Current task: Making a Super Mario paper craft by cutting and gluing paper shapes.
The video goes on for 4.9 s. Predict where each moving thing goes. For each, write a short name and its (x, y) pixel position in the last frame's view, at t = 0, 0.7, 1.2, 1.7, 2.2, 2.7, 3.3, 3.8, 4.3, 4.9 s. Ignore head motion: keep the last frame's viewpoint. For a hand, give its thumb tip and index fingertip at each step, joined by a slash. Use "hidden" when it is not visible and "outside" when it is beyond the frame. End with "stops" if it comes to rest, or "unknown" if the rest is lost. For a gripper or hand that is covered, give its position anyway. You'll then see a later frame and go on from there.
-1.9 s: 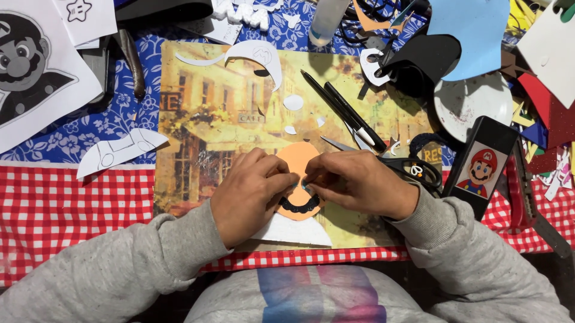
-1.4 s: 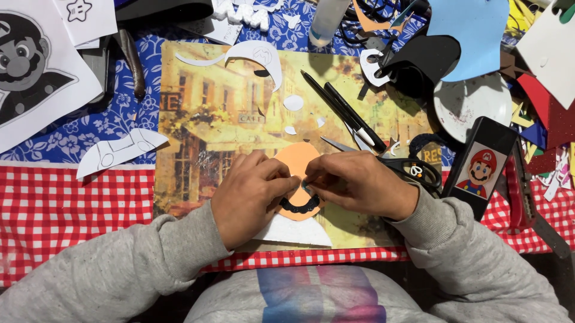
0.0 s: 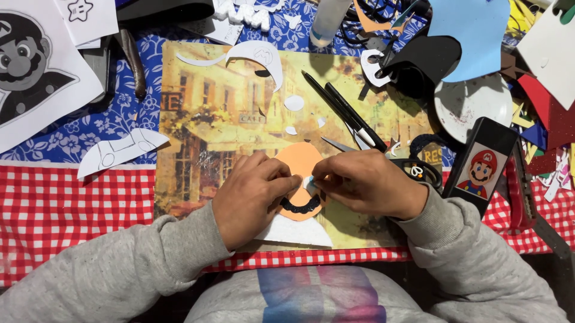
clear plastic glue bottle: (327, 19) (327, 19) (327, 19) outside (415, 284) (397, 287) (428, 292) (455, 296) (449, 308) (443, 298)
small blue foam iris: hidden hidden (271, 213) (301, 238) (299, 249) (315, 256) (316, 250) (322, 245) stops
small blue foam iris: (311, 179) (313, 183) (377, 142) (377, 139) stops
left hand: (283, 200)/(299, 182) (286, 197)/(286, 189) (252, 222)/(261, 215) (278, 263)/(294, 252) (267, 285)/(262, 285) (281, 276)/(275, 303) (285, 264)/(285, 289) (287, 264)/(282, 285) (295, 262)/(288, 285) (298, 268)/(298, 283)
right hand: (321, 187)/(317, 177) (319, 192)/(313, 177) (382, 142)/(382, 134) (309, 9)/outside (387, 234)/(386, 187) (376, 236)/(375, 205) (415, 227)/(398, 216) (407, 266)/(411, 209) (401, 274)/(398, 217) (401, 274)/(393, 215)

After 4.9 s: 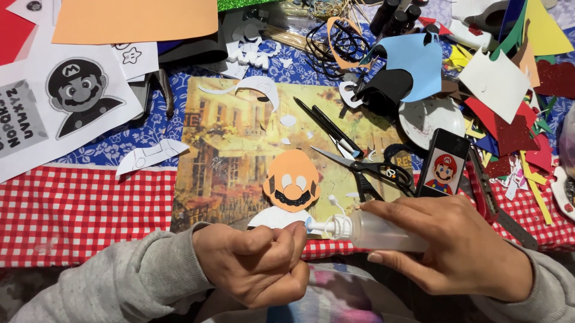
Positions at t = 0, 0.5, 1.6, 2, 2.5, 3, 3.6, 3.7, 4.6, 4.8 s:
clear plastic glue bottle: (382, 230) (383, 228) (386, 261) (345, 234) (344, 231) (343, 231) (343, 232) (343, 233) (363, 232) (366, 227)
small blue foam iris: (309, 224) (308, 223) (296, 194) (288, 194) (288, 197) (288, 197) (288, 196) (288, 196) (289, 181) (289, 181)
left hand: (290, 246)/(289, 254) (289, 243)/(289, 257) (296, 188)/(285, 165) (287, 191)/(297, 168) (286, 195)/(297, 171) (285, 194)/(297, 172) (284, 188)/(289, 176) (284, 187)/(284, 178) (282, 207)/(280, 189) (283, 233)/(275, 223)
right hand: (377, 257)/(367, 208) (378, 254)/(368, 208) (407, 273)/(363, 275) (343, 252)/(330, 233) (342, 245)/(328, 233) (339, 247)/(328, 232) (339, 250)/(328, 235) (339, 250)/(328, 233) (358, 253)/(346, 228) (359, 247)/(352, 222)

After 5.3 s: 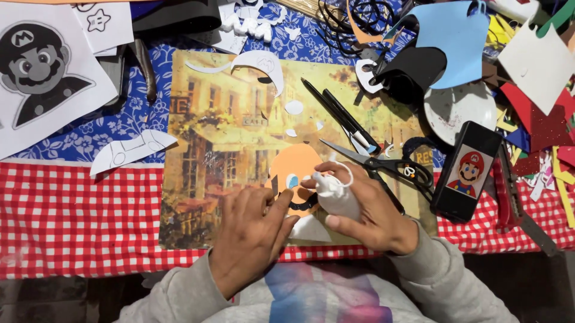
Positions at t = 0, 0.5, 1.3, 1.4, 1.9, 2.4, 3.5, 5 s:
clear plastic glue bottle: (336, 196) (326, 190) (414, 196) (470, 205) (458, 231) (442, 234) (448, 233) (470, 238)
left hand: (294, 220)/(289, 191) (294, 221)/(292, 189) (269, 220)/(255, 207) (252, 228)/(230, 227) (282, 197)/(274, 185) (275, 187)/(287, 180) (268, 187)/(287, 181) (360, 152)/(358, 149)
right hand: (329, 222)/(314, 180) (319, 214)/(303, 176) (411, 214)/(387, 175) (473, 228)/(445, 190) (429, 240)/(437, 216) (409, 242)/(418, 220) (415, 240)/(426, 217) (432, 241)/(445, 221)

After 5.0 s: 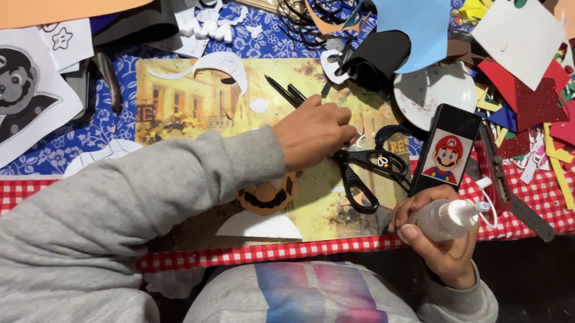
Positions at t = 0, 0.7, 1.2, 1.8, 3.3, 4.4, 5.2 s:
clear plastic glue bottle: (442, 220) (440, 218) (356, 224) (345, 224) (418, 226) (410, 263) (404, 285)
small blue foam iris: hidden hidden (315, 256) (294, 250) (267, 238) (288, 245) (291, 244)
left hand: (335, 142)/(334, 139) (343, 141)/(349, 140) (294, 264)/(302, 262) (282, 269)/(290, 258) (256, 238)/(263, 250) (272, 245)/(275, 255) (270, 261)/(279, 259)
right hand: (405, 225)/(418, 205) (407, 225)/(418, 202) (326, 241)/(336, 216) (311, 242)/(324, 216) (429, 255)/(442, 208) (503, 276)/(432, 249) (489, 301)/(414, 277)

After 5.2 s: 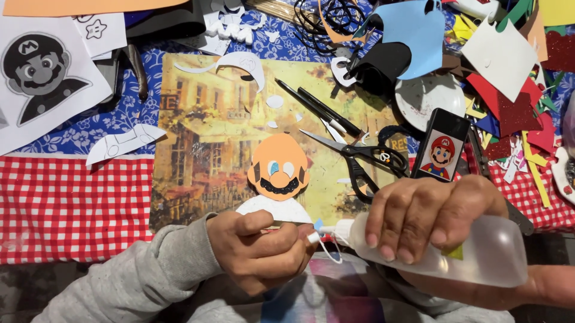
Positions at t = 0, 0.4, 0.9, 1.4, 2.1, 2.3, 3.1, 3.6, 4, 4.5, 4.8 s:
clear plastic glue bottle: (436, 246) (430, 232) (420, 226) (422, 237) (421, 244) (423, 243) (416, 243) (426, 236) (426, 140) (406, 1) (304, 20)
small blue foam iris: (318, 224) (317, 221) (317, 227) (315, 219) (316, 218) (315, 217) (312, 216) (310, 215) (274, 198) (252, 180) (251, 180)
left hand: (296, 242)/(305, 240) (289, 247)/(307, 238) (291, 247)/(306, 234) (288, 252)/(299, 238) (289, 246)/(302, 237) (288, 242)/(299, 237) (290, 235)/(294, 235) (293, 237)/(303, 222) (258, 213)/(266, 204) (247, 191)/(240, 183) (244, 192)/(241, 182)
right hand: (514, 252)/(445, 238) (505, 235)/(437, 228) (541, 252)/(429, 218) (494, 239)/(428, 228) (479, 257)/(420, 243) (485, 251)/(422, 239) (483, 252)/(412, 236) (508, 230)/(427, 228) (398, 147)/(407, 129) outside (300, 40)/(299, 5)

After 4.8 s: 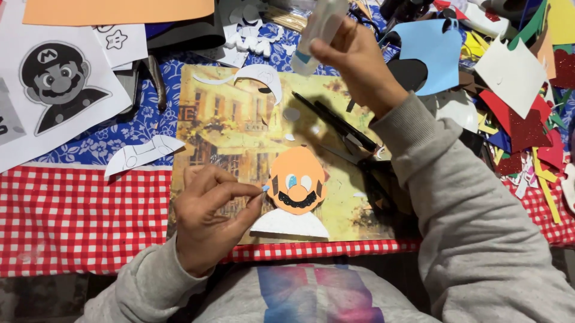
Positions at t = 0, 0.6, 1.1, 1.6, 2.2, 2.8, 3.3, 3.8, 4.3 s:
small blue foam iris: (265, 188) (289, 173) (300, 181) (307, 184) (312, 175) (302, 181) stops
left hand: (258, 200)/(255, 190) (284, 176)/(282, 174) (296, 183)/(293, 184) (301, 185)/(297, 186) (298, 189)/(291, 183) (318, 258)/(307, 220) (316, 247)/(301, 213) (317, 246)/(307, 204) (317, 244)/(302, 209)
right hand: (313, 53)/(313, 19) (313, 60)/(321, 39) (319, 178)/(319, 171) (317, 185)/(317, 179) (319, 176)/(322, 174) (306, 176)/(308, 177) (306, 181)/(309, 182) (309, 179)/(317, 176) (322, 205)/(307, 187)

